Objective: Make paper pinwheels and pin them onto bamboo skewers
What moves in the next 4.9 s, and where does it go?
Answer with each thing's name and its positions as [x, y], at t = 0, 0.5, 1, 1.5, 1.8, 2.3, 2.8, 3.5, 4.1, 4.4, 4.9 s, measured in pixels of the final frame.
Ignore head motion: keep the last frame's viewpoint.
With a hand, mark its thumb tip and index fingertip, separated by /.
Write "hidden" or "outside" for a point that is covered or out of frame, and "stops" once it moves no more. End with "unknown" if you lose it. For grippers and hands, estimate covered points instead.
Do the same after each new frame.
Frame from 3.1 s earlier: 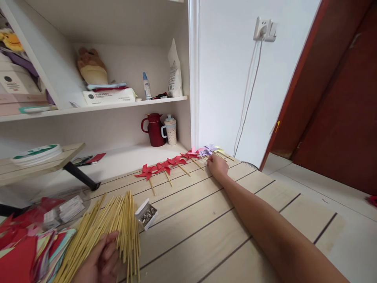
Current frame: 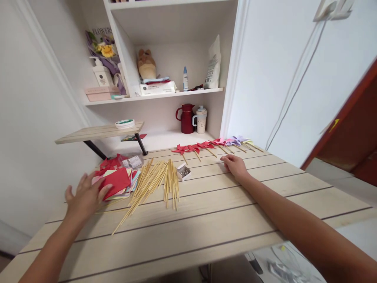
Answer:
red paper square: [115, 182] [120, 181] [119, 180] [119, 181] [119, 181] [118, 182] [117, 183] [190, 173] [190, 166] [185, 172] [183, 168]
left hand: [106, 184]/[107, 180] [129, 188]/[129, 179] [125, 186]/[127, 178] [127, 187]/[128, 180] [125, 186]/[127, 180] [123, 188]/[125, 180] [113, 182]/[115, 182] [188, 187]/[201, 184] [165, 167]/[168, 164] [171, 166]/[176, 167] [175, 169]/[176, 175]
right hand: [222, 159]/[223, 163] [221, 159]/[222, 164] [220, 161]/[220, 164] [219, 161]/[220, 165] [219, 161]/[220, 164] [219, 162]/[220, 165] [219, 162]/[220, 165] [203, 161]/[193, 168] [193, 158]/[194, 157] [188, 162]/[188, 163] [191, 165]/[189, 160]

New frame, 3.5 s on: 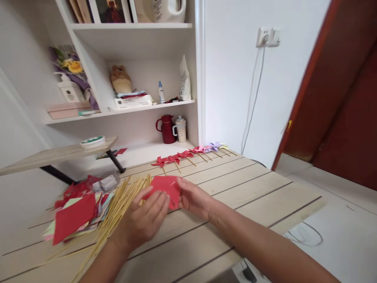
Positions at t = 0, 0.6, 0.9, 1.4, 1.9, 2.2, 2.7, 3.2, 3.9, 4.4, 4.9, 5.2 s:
red paper square: [165, 191] [167, 182] [161, 190] [158, 186] [158, 186] [158, 188] [156, 194] [161, 204] [161, 183] [155, 188] [153, 186] [152, 186]
left hand: [159, 209]/[173, 203] [136, 188]/[142, 183] [142, 186]/[150, 186] [148, 189]/[150, 195] [148, 190]/[151, 196] [150, 190]/[154, 188] [149, 189]/[153, 187] [148, 189]/[155, 188] [142, 188]/[156, 181] [146, 187]/[148, 184] [145, 187]/[146, 183] [143, 186]/[145, 181]
right hand: [175, 177]/[167, 185] [166, 174]/[168, 172] [162, 179]/[162, 179] [163, 182]/[163, 176] [165, 182]/[167, 179] [164, 183]/[168, 180] [162, 188]/[165, 183] [161, 197]/[166, 193] [166, 179]/[175, 180] [160, 191]/[165, 166] [157, 203]/[152, 185] [155, 204]/[152, 189]

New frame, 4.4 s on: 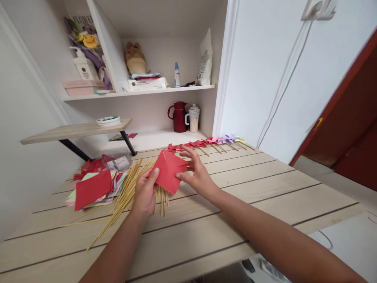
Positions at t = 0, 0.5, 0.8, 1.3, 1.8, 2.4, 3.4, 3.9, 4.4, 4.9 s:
red paper square: [168, 171] [166, 168] [165, 168] [169, 170] [171, 168] [171, 168] [173, 168] [173, 170] [180, 175] [179, 174]
left hand: [161, 168]/[162, 166] [159, 168]/[159, 165] [158, 167]/[158, 162] [161, 168]/[161, 165] [163, 169]/[163, 166] [168, 170]/[169, 164] [173, 173]/[171, 165] [173, 174]/[172, 170] [174, 178]/[175, 178] [175, 176]/[175, 173]
right hand: [175, 174]/[180, 150] [170, 185]/[166, 167] [169, 185]/[167, 170] [169, 186]/[166, 179] [170, 182]/[170, 185] [171, 178]/[175, 184] [176, 175]/[178, 161] [175, 177]/[177, 153] [179, 176]/[176, 160] [182, 174]/[178, 173]

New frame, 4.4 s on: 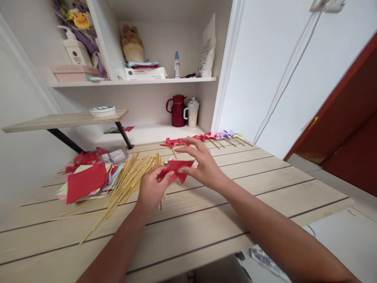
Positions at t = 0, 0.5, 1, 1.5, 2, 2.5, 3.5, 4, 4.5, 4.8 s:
red paper square: [178, 168] [177, 167] [177, 159] [174, 163] [172, 165] [173, 167] [174, 164] [170, 164] [163, 164] [162, 164]
left hand: [172, 172]/[173, 171] [174, 170]/[173, 167] [174, 167]/[168, 158] [174, 167]/[171, 162] [171, 165]/[170, 164] [171, 166]/[170, 166] [171, 165]/[171, 161] [169, 164]/[169, 162] [162, 162]/[163, 160] [162, 161]/[163, 159]
right hand: [177, 169]/[175, 154] [180, 168]/[177, 166] [179, 161]/[177, 158] [176, 167]/[173, 163] [177, 161]/[174, 163] [178, 158]/[176, 164] [174, 163]/[172, 161] [176, 160]/[176, 158] [173, 172]/[173, 167] [173, 175]/[166, 171]

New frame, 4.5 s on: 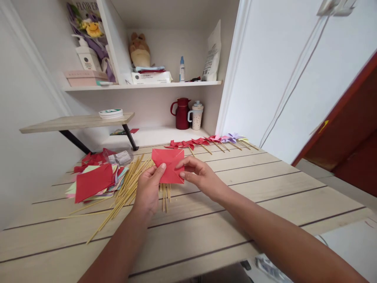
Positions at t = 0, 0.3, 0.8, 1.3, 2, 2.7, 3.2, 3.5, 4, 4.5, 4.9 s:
red paper square: [169, 166] [168, 166] [176, 165] [174, 164] [176, 164] [177, 163] [185, 167] [185, 168] [184, 162] [179, 167] [173, 167]
left hand: [168, 164]/[169, 162] [168, 163]/[169, 161] [175, 167]/[176, 169] [174, 165]/[175, 164] [176, 167]/[177, 168] [176, 168]/[177, 171] [179, 173]/[180, 179] [180, 172]/[181, 179] [178, 168]/[175, 158] [181, 168]/[177, 165] [172, 166]/[170, 166]
right hand: [180, 174]/[179, 169] [179, 178]/[173, 173] [176, 175]/[178, 178] [176, 174]/[180, 176] [179, 170]/[183, 173] [185, 162]/[187, 152] [184, 175]/[184, 170] [184, 175]/[184, 172] [186, 162]/[184, 162] [181, 168]/[179, 167] [184, 161]/[184, 162]

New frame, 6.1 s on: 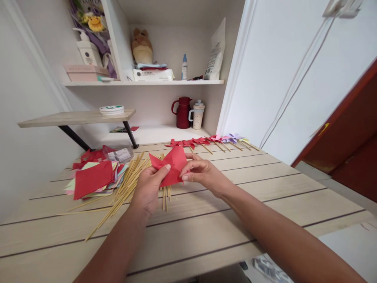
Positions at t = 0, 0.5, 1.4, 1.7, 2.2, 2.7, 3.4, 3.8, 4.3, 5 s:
left hand: [172, 164]/[171, 166] [171, 163]/[169, 164] [173, 165]/[171, 165] [174, 167]/[175, 166] [178, 167]/[176, 169] [175, 166]/[176, 165] [180, 169]/[178, 170] stops
right hand: [180, 179]/[182, 177] [184, 171]/[182, 168] [187, 164]/[180, 170] [183, 173]/[182, 170] [181, 175]/[183, 175] [184, 176]/[179, 173] [180, 174]/[181, 177] [179, 177]/[183, 177] [181, 173]/[185, 176] [183, 173]/[187, 176]

